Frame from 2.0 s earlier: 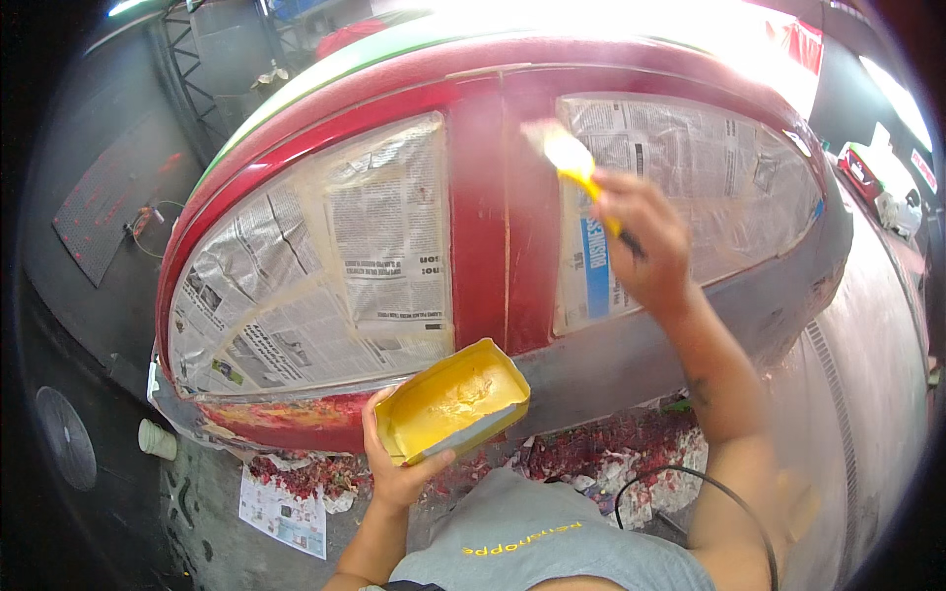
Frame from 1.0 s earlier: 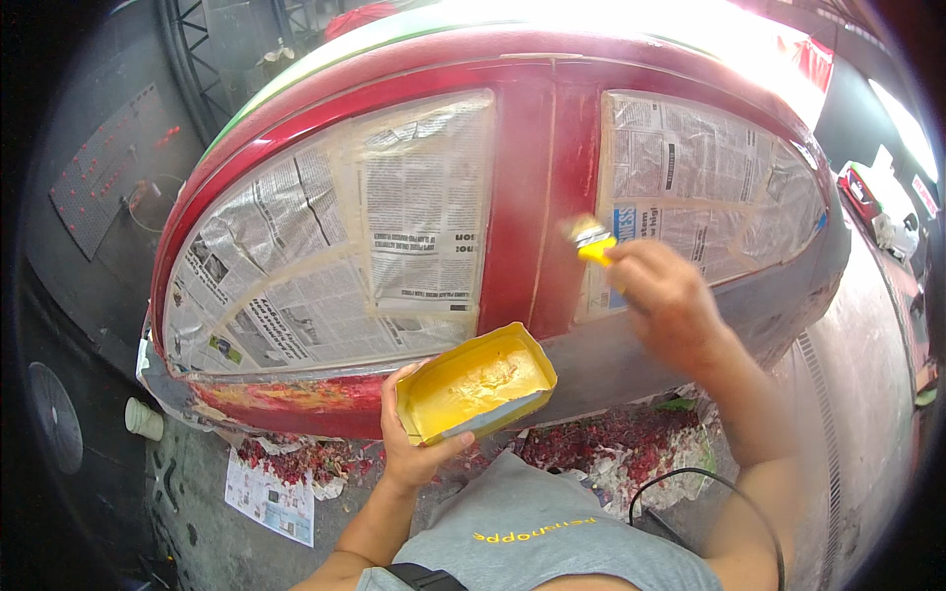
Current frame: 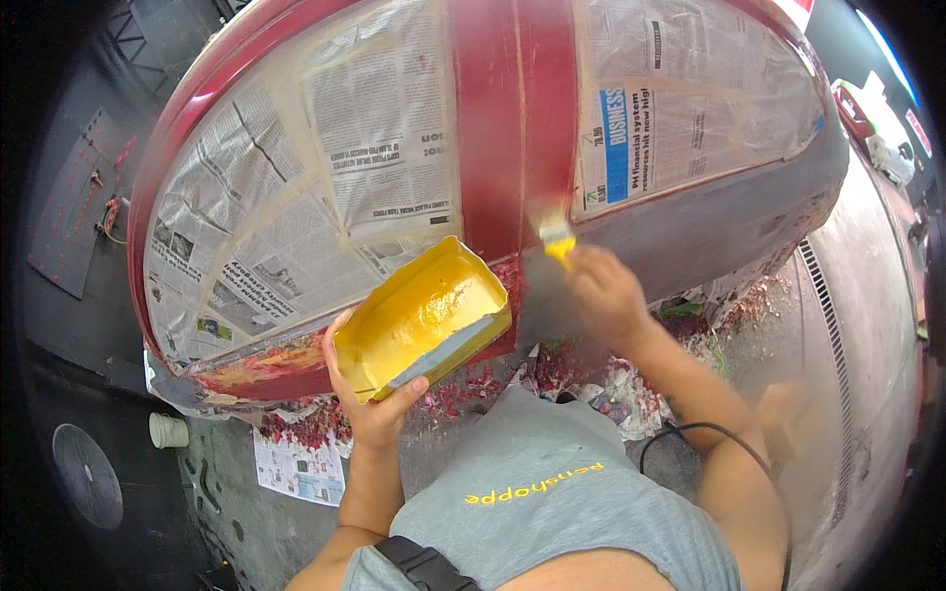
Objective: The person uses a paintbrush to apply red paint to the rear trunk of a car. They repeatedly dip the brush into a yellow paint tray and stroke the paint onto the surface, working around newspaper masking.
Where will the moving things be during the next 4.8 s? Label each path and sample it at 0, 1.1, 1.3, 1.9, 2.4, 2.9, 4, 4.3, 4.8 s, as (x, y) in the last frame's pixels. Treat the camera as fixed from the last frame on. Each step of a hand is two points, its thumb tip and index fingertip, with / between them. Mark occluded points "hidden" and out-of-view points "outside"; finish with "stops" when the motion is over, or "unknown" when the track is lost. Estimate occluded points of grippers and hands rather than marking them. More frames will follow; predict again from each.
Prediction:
yellow-handled paintbrush: (560, 248) (590, 190) (529, 280) (605, 247) (611, 223) (603, 142) (580, 209) (569, 203) (593, 115)
yellow plastic paint tray: (423, 319) (410, 332) (441, 333) (500, 317) (492, 318) (452, 344) (421, 346) (421, 344) (422, 338)
left hand: (426, 380)/(352, 313) (418, 388)/(347, 326) (450, 382)/(378, 318) (502, 365)/(444, 297) (496, 363)/(436, 307) (459, 391)/(395, 333) (429, 393)/(363, 342) stops
right hand: (574, 278)/(570, 272) (618, 200)/(624, 182) (553, 285)/(552, 259) (640, 243)/(638, 227) (619, 234)/(627, 224) (605, 145)/(625, 144) (581, 216)/(592, 203) (569, 214)/(583, 204) (595, 130)/(611, 125)

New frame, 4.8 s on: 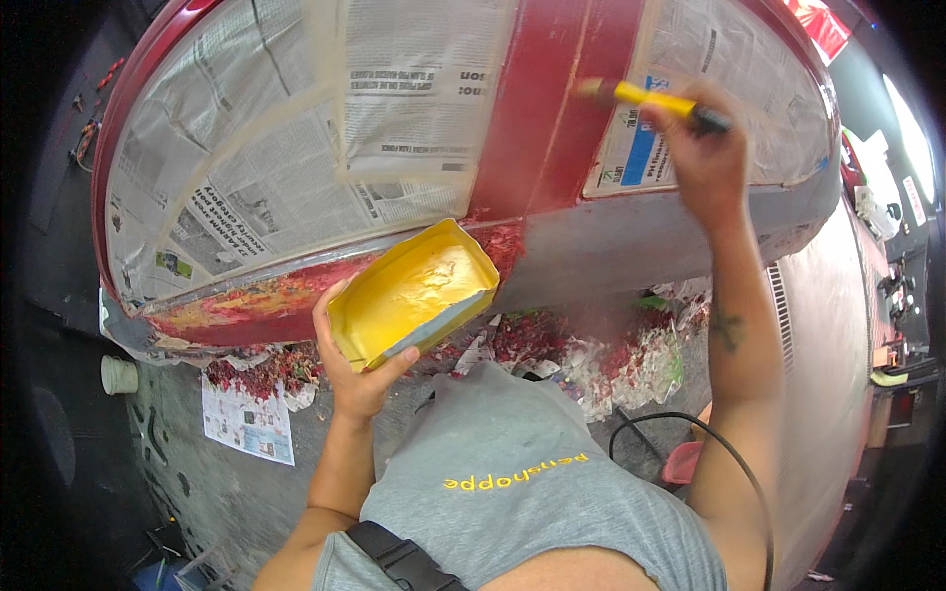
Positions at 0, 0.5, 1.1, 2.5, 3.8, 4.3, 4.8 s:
yellow-handled paintbrush: (645, 98) (604, 191) (682, 108) (690, 88) (586, 222) (612, 219) (753, 16)
yellow plastic paint tray: (412, 294) (412, 293) (412, 289) (416, 276) (393, 270) (402, 266) (435, 270)
left hand: (415, 349)/(345, 282) (415, 348)/(343, 280) (414, 349)/(337, 274) (420, 341)/(335, 264) (401, 335)/(320, 263) (408, 333)/(325, 255) (443, 337)/(357, 258)
right hand: (644, 112)/(660, 112) (610, 190)/(621, 180) (681, 131)/(694, 129) (685, 91)/(698, 82) (597, 265)/(594, 256) (620, 266)/(624, 256) (711, 12)/outside

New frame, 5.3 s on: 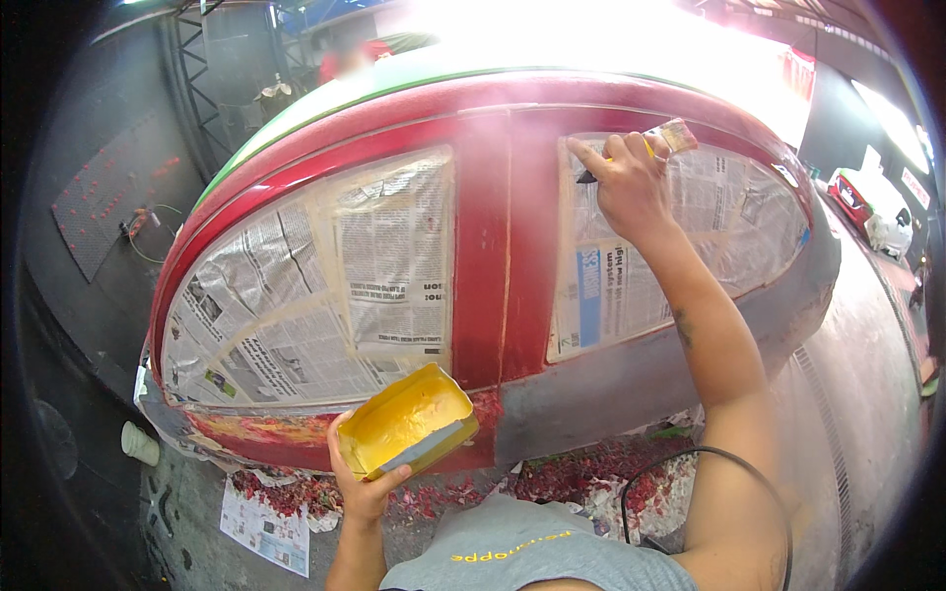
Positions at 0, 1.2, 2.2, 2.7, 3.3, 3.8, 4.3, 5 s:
yellow-handled paintbrush: (645, 148) (644, 146) (571, 452) (574, 490) (560, 498) (577, 511) (571, 528) (538, 499)
yellow plastic paint tray: (406, 424) (403, 424) (499, 420) (471, 441) (458, 477) (470, 508) (462, 524) (470, 520)
left hand: (413, 472)/(353, 412) (410, 472)/(346, 413) (507, 465)/(448, 408) (478, 479)/(424, 421) (461, 511)/(407, 461) (467, 536)/(421, 490) (467, 542)/(420, 510) (480, 541)/(436, 511)
right hand: (610, 164)/(572, 142) (607, 169)/(571, 141) (585, 485)/(582, 481) (581, 524)/(581, 519) (567, 511)/(577, 498) (593, 508)/(607, 506) (573, 525)/(602, 525) (532, 467)/(553, 481)

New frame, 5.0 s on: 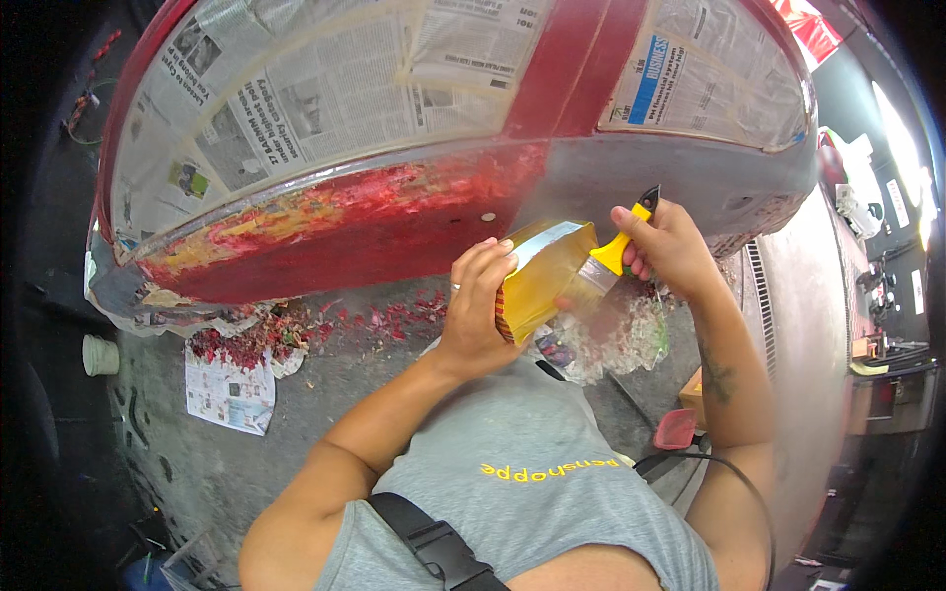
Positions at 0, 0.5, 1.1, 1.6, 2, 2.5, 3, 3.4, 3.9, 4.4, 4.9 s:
yellow-handled paintbrush: (612, 253) (650, 195) outside outside outside outside outside outside outside outside outside
yellow plastic paint tray: (544, 276) (548, 220) (590, 142) (559, 148) (551, 145) (550, 137) stops
left hand: (542, 312)/(517, 257) (544, 265)/(502, 191) (598, 198)/(534, 117) (558, 206)/(504, 115) (545, 201)/(490, 110) (549, 192)/(489, 104) (550, 192)/(489, 104) (550, 190)/(489, 102) (548, 187)/(487, 104) (543, 189)/(483, 104) (547, 187)/(488, 98)
right hand: (615, 210)/(623, 235) (692, 182)/(673, 194) (718, 8)/(725, 5) outside outside outside outside outside outside outside outside

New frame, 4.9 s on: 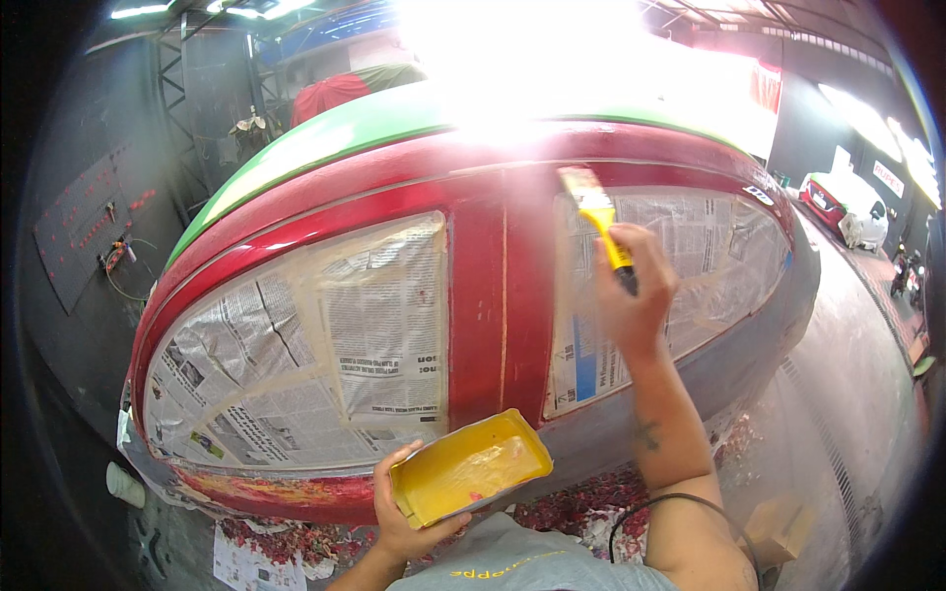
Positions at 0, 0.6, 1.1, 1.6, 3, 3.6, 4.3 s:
yellow-handled paintbrush: (600, 222) (648, 206) (635, 202) (618, 226) (670, 216) (686, 211) (625, 220)
yellow plastic paint tray: (470, 468) (485, 465) (490, 469) (478, 470) (481, 470) (529, 458) (552, 453)
left hand: (473, 518)/(410, 448) (488, 517)/(423, 449) (492, 519)/(426, 451) (483, 520)/(417, 455) (486, 519)/(420, 454) (537, 507)/(469, 447) (558, 503)/(495, 442)
right hand: (603, 241)/(612, 231) (646, 225)/(656, 214) (644, 221)/(651, 209) (616, 253)/(630, 241) (662, 232)/(671, 224) (685, 225)/(692, 217) (640, 242)/(648, 233)

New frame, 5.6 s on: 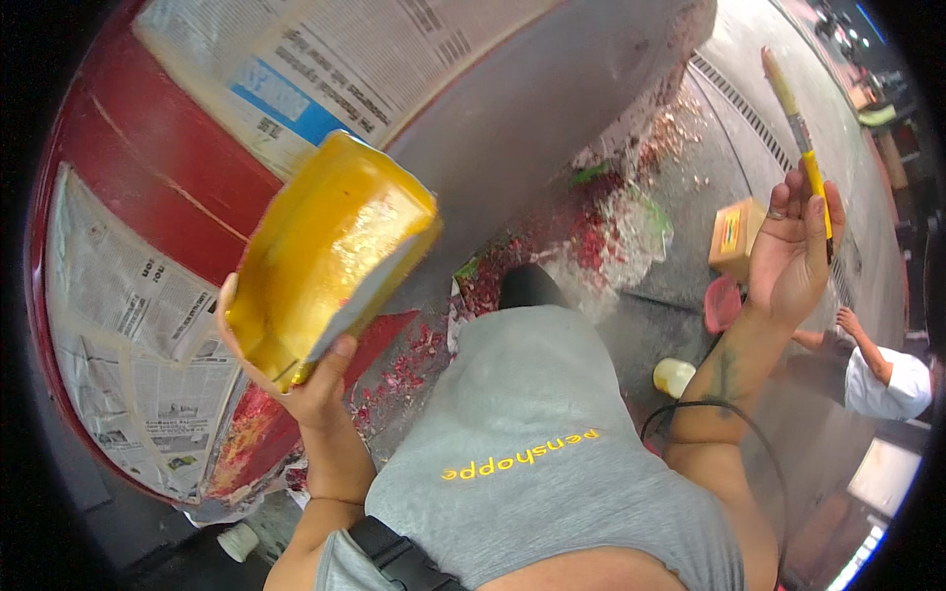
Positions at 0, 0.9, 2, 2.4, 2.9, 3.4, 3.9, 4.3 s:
yellow-handled paintbrush: (809, 160) (567, 17) outside outside outside outside outside outside
yellow plastic paint tray: (334, 259) (521, 100) (424, 159) (422, 172) (435, 169) (452, 149) (483, 128) (502, 116)
left hand: (348, 337)/(238, 279) (553, 155)/(447, 107) (450, 211)/(343, 165) (453, 234)/(349, 186) (466, 231)/(357, 182) (480, 213)/(369, 163) (516, 187)/(399, 139) (536, 175)/(420, 121)
right hand: (816, 210)/(821, 184) (579, 1)/(579, 3) outside outside outside outside outside outside

